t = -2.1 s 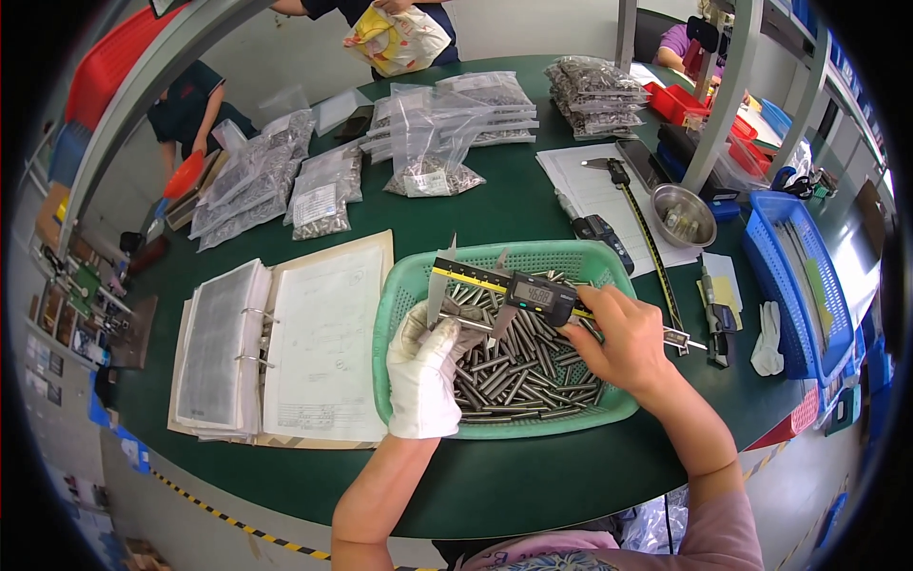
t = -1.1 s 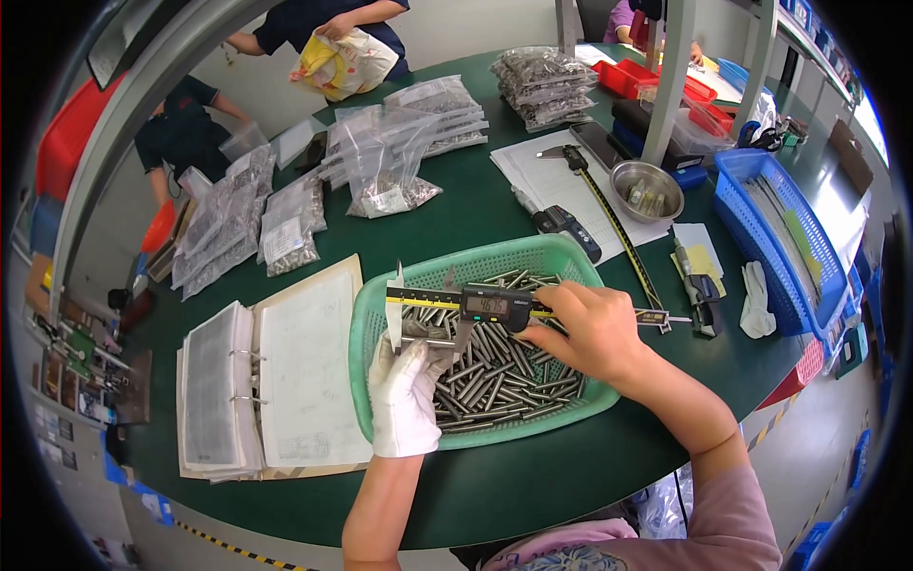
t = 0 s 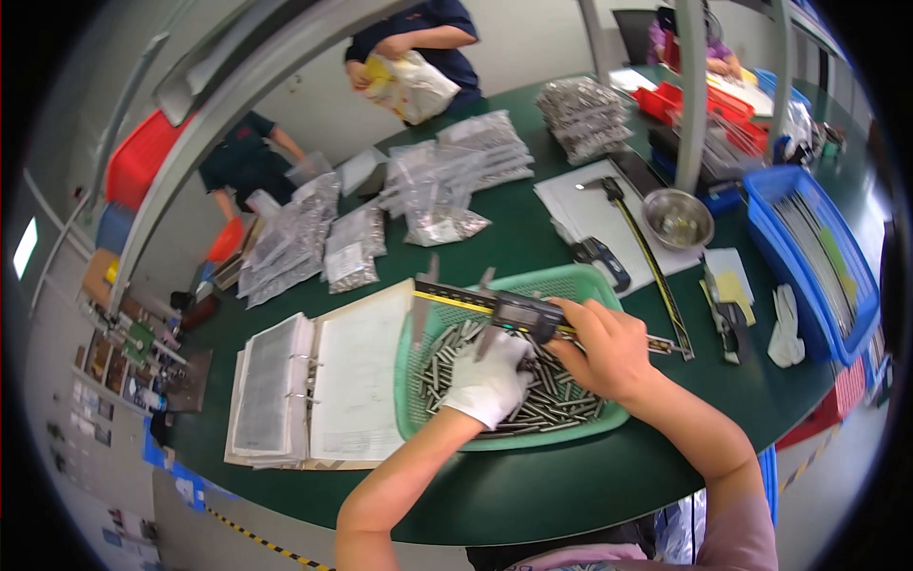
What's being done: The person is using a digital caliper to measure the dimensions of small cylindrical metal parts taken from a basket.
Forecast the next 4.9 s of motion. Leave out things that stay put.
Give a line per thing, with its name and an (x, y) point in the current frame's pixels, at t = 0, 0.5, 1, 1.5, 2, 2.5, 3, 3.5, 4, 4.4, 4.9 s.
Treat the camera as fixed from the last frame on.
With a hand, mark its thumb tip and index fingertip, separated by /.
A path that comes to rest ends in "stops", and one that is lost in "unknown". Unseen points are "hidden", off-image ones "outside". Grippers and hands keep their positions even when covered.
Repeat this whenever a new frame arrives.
digital caliper: (534, 317) (551, 302) (556, 302) (547, 316) (545, 318) (546, 320) (547, 324) (541, 329) (540, 307) (536, 312) (538, 314)
cylindrical metal pin: hidden (485, 350) (467, 344) (474, 346) (473, 346) (474, 346) (469, 350) (465, 355) hidden hidden hidden
left hand: (527, 377)/(522, 350) (476, 340)/(477, 330) (459, 347)/(457, 327) (456, 348)/(454, 336) (458, 350)/(458, 333) (458, 351)/(458, 331) (460, 355)/(458, 330) (451, 353)/(451, 339) (438, 355)/(434, 340) (503, 381)/(503, 358) (472, 362)/(466, 343)
right hand: (553, 344)/(558, 303) (570, 331)/(572, 292) (574, 330)/(578, 296) (567, 339)/(571, 307) (565, 345)/(572, 315) (564, 346)/(573, 315) (559, 348)/(575, 321) (555, 351)/(571, 322) (558, 332)/(567, 300) (549, 335)/(559, 304) (555, 341)/(564, 307)

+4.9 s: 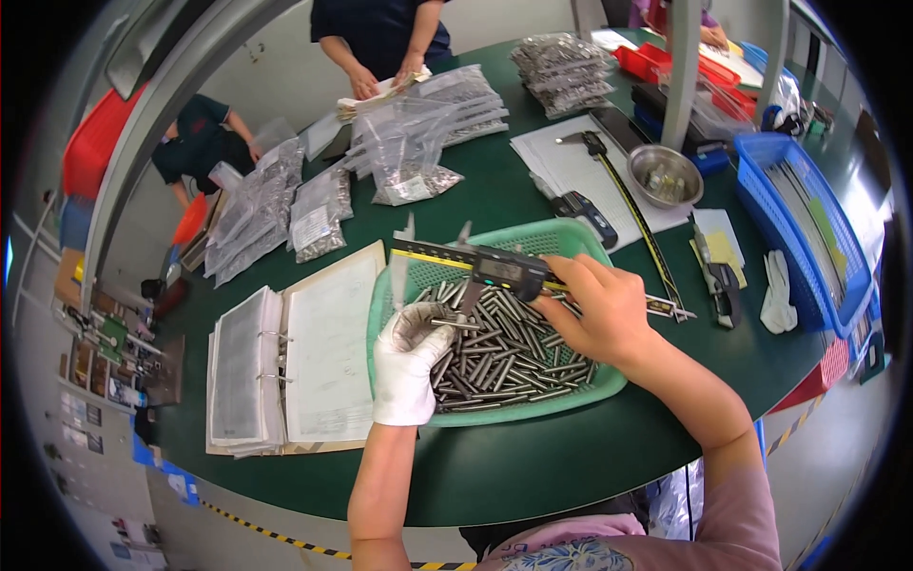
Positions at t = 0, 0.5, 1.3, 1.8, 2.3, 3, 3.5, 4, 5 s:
digital caliper: (519, 274) (524, 278) (532, 281) (532, 281) (531, 269) (528, 287) (523, 289) (520, 290) (541, 273)
cylindrical metal pin: (455, 324) (448, 315) (435, 326) (431, 329) (415, 320) (449, 329) (441, 326) (441, 325) (474, 312)
left hand: (448, 329)/(440, 308) (438, 324)/(428, 304) (427, 314)/(428, 300) (457, 325)/(456, 310) (427, 315)/(430, 299) (447, 326)/(444, 314) (439, 324)/(436, 312) (440, 330)/(448, 306) (481, 312)/(486, 298)
right hand: (538, 303)/(548, 266) (546, 306)/(553, 272) (552, 307)/(558, 276) (550, 307)/(556, 276) (552, 302)/(556, 266) (548, 314)/(558, 283) (548, 313)/(557, 284) (538, 317)/(558, 290) (569, 298)/(564, 262)

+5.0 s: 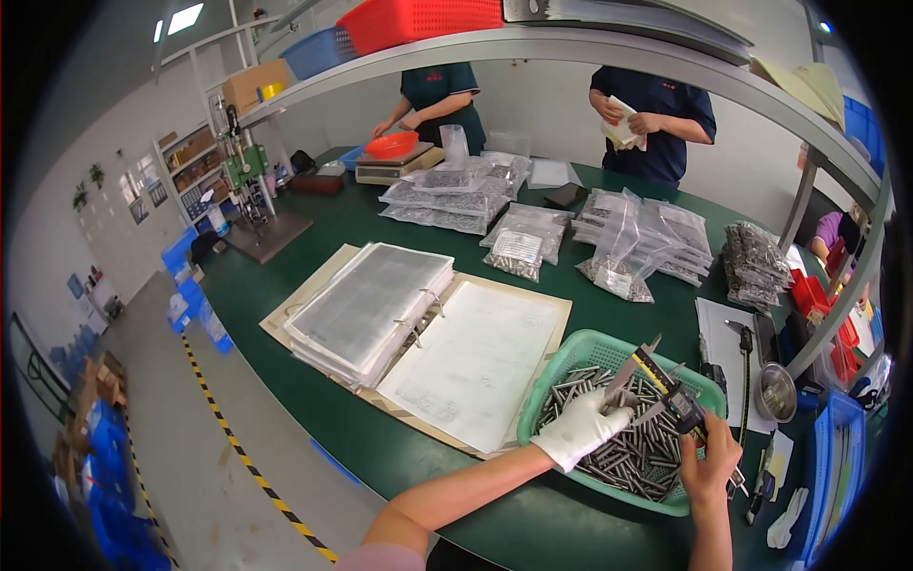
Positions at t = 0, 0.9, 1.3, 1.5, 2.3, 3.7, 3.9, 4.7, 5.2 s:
digital caliper: (682, 408) (669, 422) (669, 432) (669, 439) (695, 413) (679, 420) (673, 420) (678, 423) (685, 422)
left hand: (629, 409)/(635, 401) (618, 401)/(617, 382) (615, 415)/(612, 398) (615, 415)/(610, 401) (603, 409)/(603, 393) (599, 418)/(601, 404) (597, 419)/(598, 404) (587, 385)/(587, 366) (645, 425)/(669, 403)
right hand: (685, 437)/(702, 410) (677, 446)/(697, 434) (660, 446)/(688, 435) (661, 450)/(683, 428) (675, 426)/(699, 421) (662, 428)/(689, 413) (657, 429)/(681, 416) (655, 424)/(681, 424) (667, 430)/(692, 423)

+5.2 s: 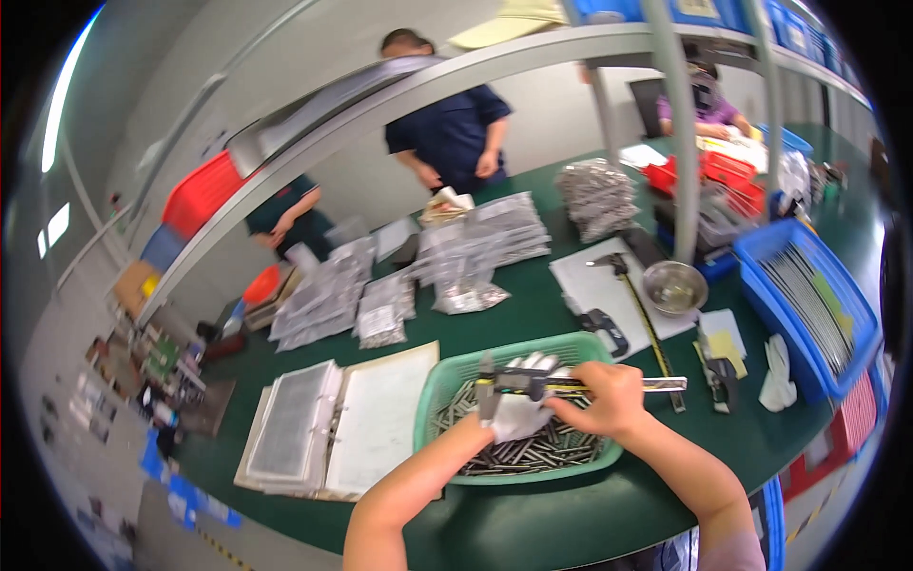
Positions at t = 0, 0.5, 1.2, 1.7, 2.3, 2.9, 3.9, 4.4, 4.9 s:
digital caliper: (564, 384) (564, 373) (558, 368) (554, 386) (556, 367) (567, 381) (556, 382) (567, 387) (570, 367)
cylindrical metal pin: hidden hidden hidden hidden hidden (468, 391) (470, 403) (481, 405) (489, 402)
left hand: (549, 401)/(558, 372) (544, 422)/(551, 397) (494, 423)/(504, 398) (572, 430)/(582, 400) (482, 429)/(485, 420) (462, 381)/(468, 376) (472, 404)/(472, 387) (478, 405)/(480, 390) (490, 407)/(490, 389)
right hand: (550, 401)/(572, 381) (557, 390)/(578, 370) (549, 385)/(574, 368) (538, 400)/(561, 383) (546, 384)/(571, 366) (548, 405)/(578, 378) (544, 401)/(574, 380) (554, 409)/(582, 385) (564, 400)/(581, 361)

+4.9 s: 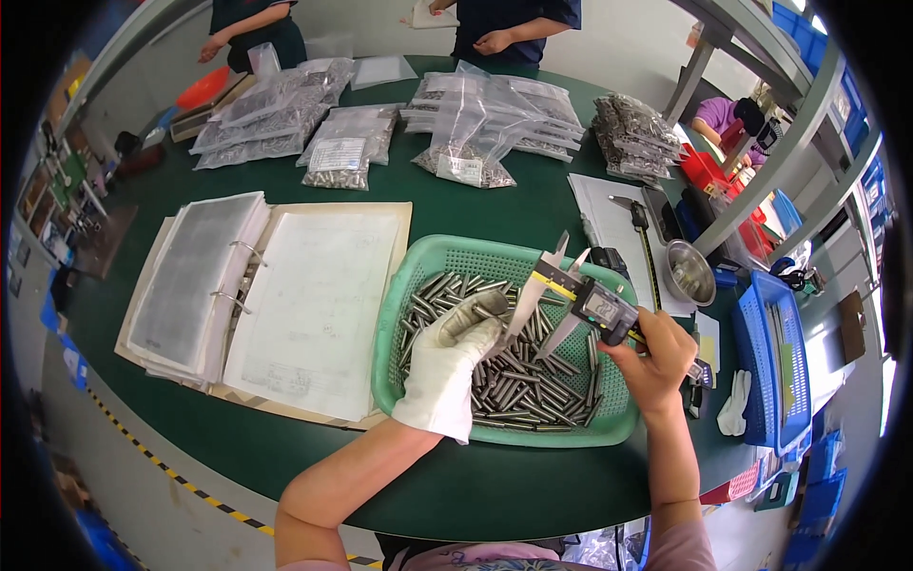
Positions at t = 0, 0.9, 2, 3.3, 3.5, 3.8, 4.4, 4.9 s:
digital caliper: (611, 314) (587, 306) (590, 320) (574, 324) (578, 320) stops
cylindrical metal pin: (492, 318) (494, 324) (507, 334) (491, 335) (490, 330) (499, 323) stops
left hand: (494, 325)/(496, 299) (485, 321)/(491, 301) (489, 319)/(501, 303) (479, 330)/(483, 308) (475, 323)/(478, 296) (486, 320)/(492, 299) stops
right hand: (589, 349)/(626, 314) (592, 335)/(607, 290) (586, 345)/(614, 299) (576, 353)/(598, 311) (582, 346)/(603, 304) (586, 340)/(602, 296) (587, 346)/(602, 301) (589, 344)/(608, 292)

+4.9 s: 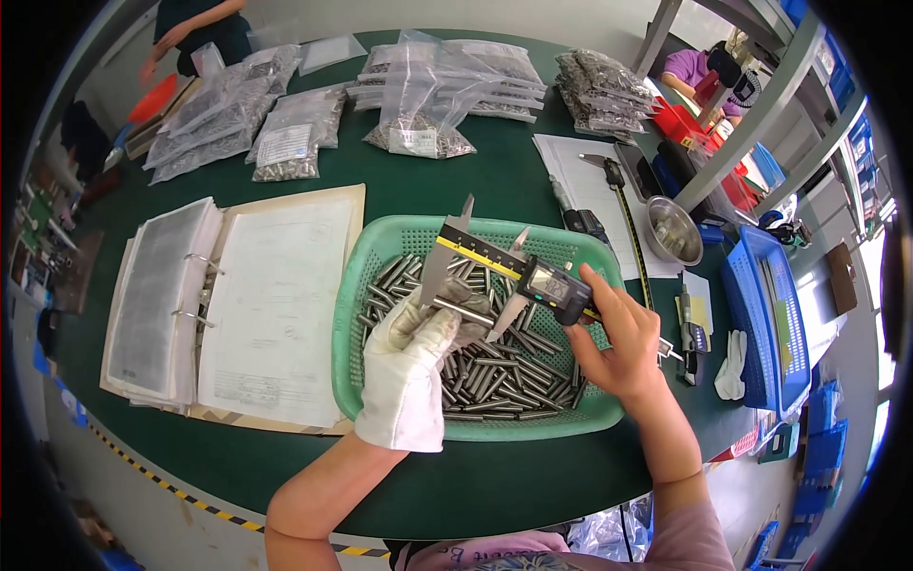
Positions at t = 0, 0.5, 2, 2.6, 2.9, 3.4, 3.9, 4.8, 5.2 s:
left hand: (447, 310)/(454, 285) (445, 313)/(454, 285) (444, 314)/(445, 285) (452, 329)/(450, 281) (443, 316)/(447, 281) (442, 314)/(445, 285) (443, 313)/(445, 279) (442, 326)/(448, 291) (451, 327)/(451, 284)
right hand: (571, 321)/(588, 263) (567, 325)/(585, 293) (560, 329)/(576, 280) (551, 333)/(581, 305) (548, 332)/(576, 295) (560, 330)/(574, 282) (561, 329)/(573, 285) (553, 338)/(583, 308) (554, 333)/(583, 301)

